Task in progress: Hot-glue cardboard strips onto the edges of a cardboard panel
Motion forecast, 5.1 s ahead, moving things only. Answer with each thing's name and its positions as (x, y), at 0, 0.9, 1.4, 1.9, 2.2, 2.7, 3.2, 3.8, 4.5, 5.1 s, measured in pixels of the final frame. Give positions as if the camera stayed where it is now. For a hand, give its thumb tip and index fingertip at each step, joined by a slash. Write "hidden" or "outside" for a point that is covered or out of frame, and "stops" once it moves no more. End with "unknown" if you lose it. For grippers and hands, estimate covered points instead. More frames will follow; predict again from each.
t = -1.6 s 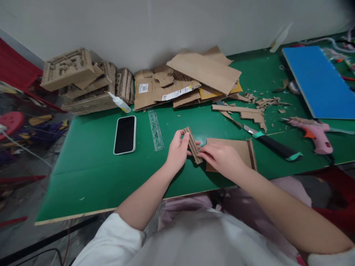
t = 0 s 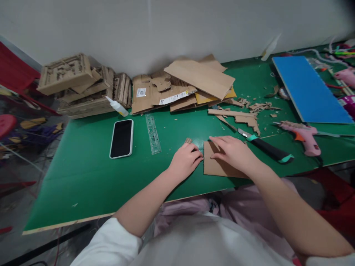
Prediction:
rectangular cardboard panel with a rim: (224, 160) (220, 139) (250, 116) (254, 108) (248, 112) (246, 113) (242, 113) (239, 114) (239, 113) (234, 111)
layered cardboard strip: (189, 142) hidden hidden (200, 147) stops
thin translucent strand of dried glue: hidden hidden hidden (306, 103) (326, 97) hidden hidden hidden (256, 118) (260, 128)
left hand: (204, 158)/(202, 157) (205, 142)/(206, 137) (217, 130)/(230, 123) (210, 125)/(223, 119) (209, 126)/(222, 119) (204, 127)/(219, 118) (205, 126)/(216, 119) (210, 125)/(214, 120) (208, 124)/(219, 116) (204, 122)/(216, 115)
right hand: (213, 153)/(210, 139) (238, 131)/(241, 122) (265, 122)/(272, 114) (299, 101)/(308, 86) (301, 101)/(317, 79) (273, 115)/(268, 110) (271, 113)/(267, 111) (266, 116)/(259, 118) (266, 123)/(265, 126) (279, 143)/(282, 144)

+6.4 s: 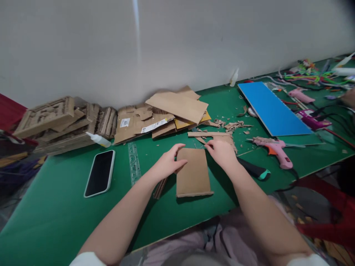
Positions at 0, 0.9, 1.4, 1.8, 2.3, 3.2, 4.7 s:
rectangular cardboard panel with a rim: (193, 172) (193, 175) (193, 175) (193, 175) (193, 175) (192, 177) (206, 154)
layered cardboard strip: (161, 185) (156, 174) (180, 148) (184, 151) (185, 154) (188, 154) hidden
left hand: (188, 160)/(185, 146) (170, 156)/(172, 150) (177, 144)/(174, 142) (178, 154)/(177, 146) (182, 162)/(179, 152) (190, 171)/(176, 164) (191, 168)/(206, 157)
right hand: (206, 145)/(206, 148) (241, 134)/(237, 132) (198, 148)/(195, 142) (197, 149)/(193, 148) (199, 151)/(194, 152) (199, 156)/(199, 153) (224, 153)/(214, 153)

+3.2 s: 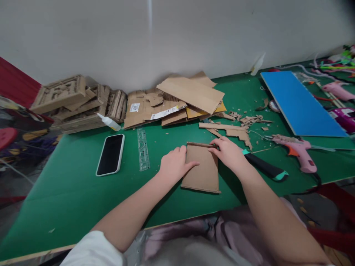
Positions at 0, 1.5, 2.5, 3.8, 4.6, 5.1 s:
rectangular cardboard panel with a rim: (201, 169) (243, 145) (236, 155) (222, 165) (222, 143) (192, 126)
layered cardboard strip: (201, 145) (244, 165) (244, 182) (217, 127) (254, 105) (207, 141)
left hand: (199, 162)/(185, 154) (215, 160)/(239, 149) unknown
right hand: (210, 148)/(210, 146) (256, 147)/(252, 145) (269, 150)/(277, 142) (236, 129)/(233, 122) (283, 113)/(277, 115) (261, 131)/(256, 130)

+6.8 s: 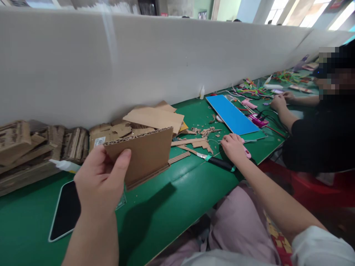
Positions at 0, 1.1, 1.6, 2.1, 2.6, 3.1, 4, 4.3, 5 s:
rectangular cardboard panel with a rim: (144, 155) (145, 157) (147, 172) (149, 182) (154, 185) stops
thin translucent strand of dried glue: hidden hidden (224, 121) (211, 130) (194, 140) (174, 152) stops
right hand: (223, 143)/(222, 144) (228, 130)/(227, 128) (222, 133)/(223, 131) (206, 132)/(206, 134) (170, 152)/(171, 154) (182, 148)/(179, 146) (185, 147)/(182, 141) (186, 146)/(185, 145) (187, 147)/(186, 147)

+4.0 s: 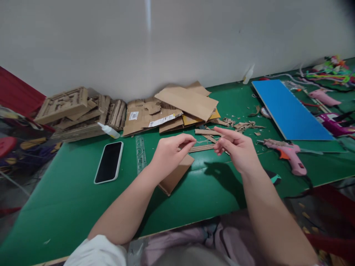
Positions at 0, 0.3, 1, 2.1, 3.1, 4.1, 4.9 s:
thin translucent strand of dried glue: (204, 141) (203, 140) (201, 140) (195, 141) (194, 141) (200, 140) (201, 141)
left hand: (194, 143)/(196, 143) (193, 143)/(195, 143) (188, 137)/(187, 145) (186, 130)/(190, 133) (186, 131)/(179, 134) (192, 137)/(194, 131) (191, 140)/(193, 135)
right hand: (217, 139)/(213, 130) (218, 137)/(216, 136) (218, 139)/(217, 139) (206, 149)/(201, 150) (209, 147)/(208, 148) (211, 146)/(208, 146) (216, 142)/(217, 140)

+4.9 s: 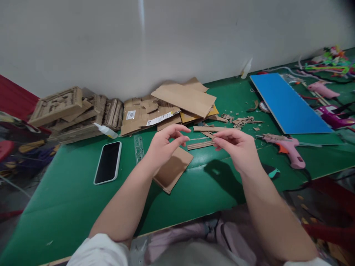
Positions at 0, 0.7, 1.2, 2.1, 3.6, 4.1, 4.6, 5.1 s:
thin translucent strand of dried glue: (199, 138) (199, 138) (198, 137) (197, 141) (203, 145) (196, 137) (194, 136) (197, 139)
left hand: (189, 137)/(190, 132) (184, 137)/(184, 134) (187, 137)/(179, 137) (183, 133)/(179, 150) (191, 151)/(195, 153) (186, 138)/(183, 135) (177, 126)/(172, 127) (189, 133)/(184, 132)
right hand: (214, 139)/(215, 136) (215, 143)/(218, 140) (214, 141)/(219, 136) (214, 141)/(215, 139) (215, 140)/(208, 137) (215, 140)/(209, 141) (211, 143)/(207, 145) (207, 143)/(203, 132)

